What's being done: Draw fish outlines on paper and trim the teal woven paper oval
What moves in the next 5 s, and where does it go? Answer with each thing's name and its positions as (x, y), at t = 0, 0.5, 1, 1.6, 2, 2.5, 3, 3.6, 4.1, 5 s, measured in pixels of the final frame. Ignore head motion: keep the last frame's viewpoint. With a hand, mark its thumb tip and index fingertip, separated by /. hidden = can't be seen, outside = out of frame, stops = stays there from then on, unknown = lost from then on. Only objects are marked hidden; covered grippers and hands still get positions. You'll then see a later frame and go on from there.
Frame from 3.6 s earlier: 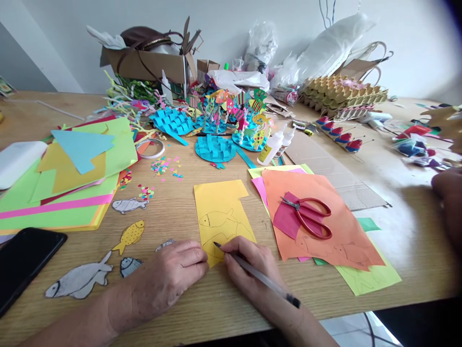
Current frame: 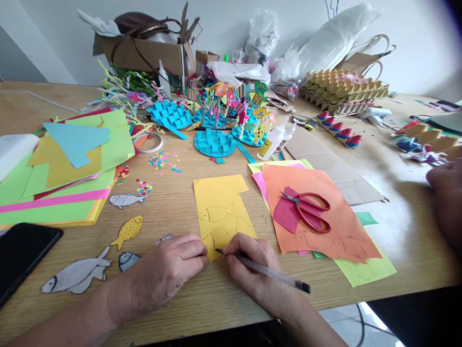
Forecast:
clear ballpoint pen with black ends: (263, 270) (256, 266) (253, 265) (261, 270) (262, 269) (255, 269) stops
right hand: (234, 257)/(229, 263) (228, 247)/(223, 251) (227, 247)/(221, 251) (233, 257)/(229, 263) (232, 255)/(228, 261) (228, 253)/(222, 257) stops

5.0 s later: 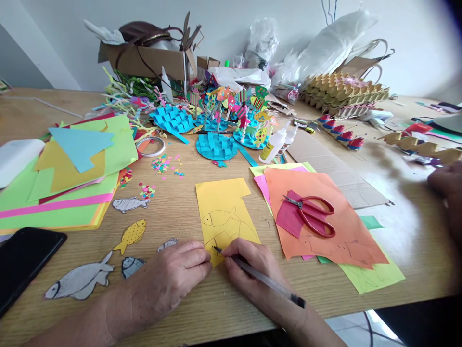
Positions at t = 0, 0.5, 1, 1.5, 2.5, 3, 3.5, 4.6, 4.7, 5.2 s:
clear ballpoint pen with black ends: (259, 276) (259, 275) (259, 275) (258, 274) (257, 276) (278, 274) (337, 298) (276, 289) (277, 290) (302, 284)
yellow paper with fish outlines: (226, 219) (226, 219) (226, 219) (226, 219) (226, 219) (226, 219) (226, 219) (226, 222) (226, 220) (209, 228)
left hand: (207, 271)/(214, 275) (208, 272)/(215, 274) (208, 270)/(215, 274) (208, 273)/(216, 275) (207, 271)/(215, 274) (208, 271)/(215, 273) (208, 270)/(223, 274) (222, 192)/(217, 188) (221, 193)/(217, 190) (190, 203)/(189, 191)
right hand: (232, 258)/(225, 263) (232, 257)/(225, 263) (232, 257)/(225, 263) (231, 257)/(226, 263) (232, 258)/(225, 263) (243, 252)/(238, 257) (292, 262)/(287, 266) (263, 283)/(258, 267) (264, 283)/(259, 267) (283, 263)/(279, 244)

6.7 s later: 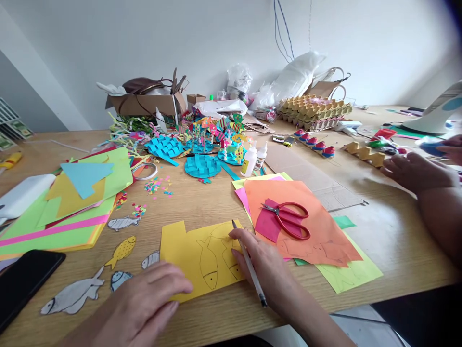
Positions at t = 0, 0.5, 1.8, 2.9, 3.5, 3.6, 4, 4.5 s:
clear ballpoint pen with black ends: (249, 263) (264, 254) (247, 254) (248, 255) (253, 252) (253, 252) (255, 251) (281, 236)
left hand: (174, 290)/(200, 288) (201, 245)/(216, 250) (202, 243)/(219, 242) (201, 243)/(219, 241) (198, 243)/(219, 241) (197, 243)/(219, 241) (197, 243)/(219, 242) (202, 243)/(219, 242)
right hand: (239, 250)/(231, 238) (244, 234)/(236, 234) (233, 241)/(226, 242) (232, 241)/(227, 240) (238, 237)/(232, 237) (238, 237)/(233, 237) (240, 236)/(235, 236) (253, 222)/(246, 219)

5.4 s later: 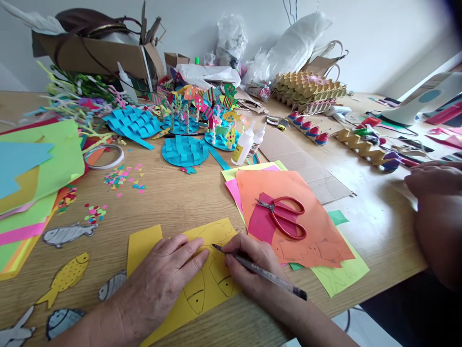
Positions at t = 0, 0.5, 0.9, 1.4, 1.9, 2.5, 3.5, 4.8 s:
clear ballpoint pen with black ends: (259, 271) (257, 272) (259, 274) (265, 270) (266, 269) (270, 262) (257, 269) (259, 271)

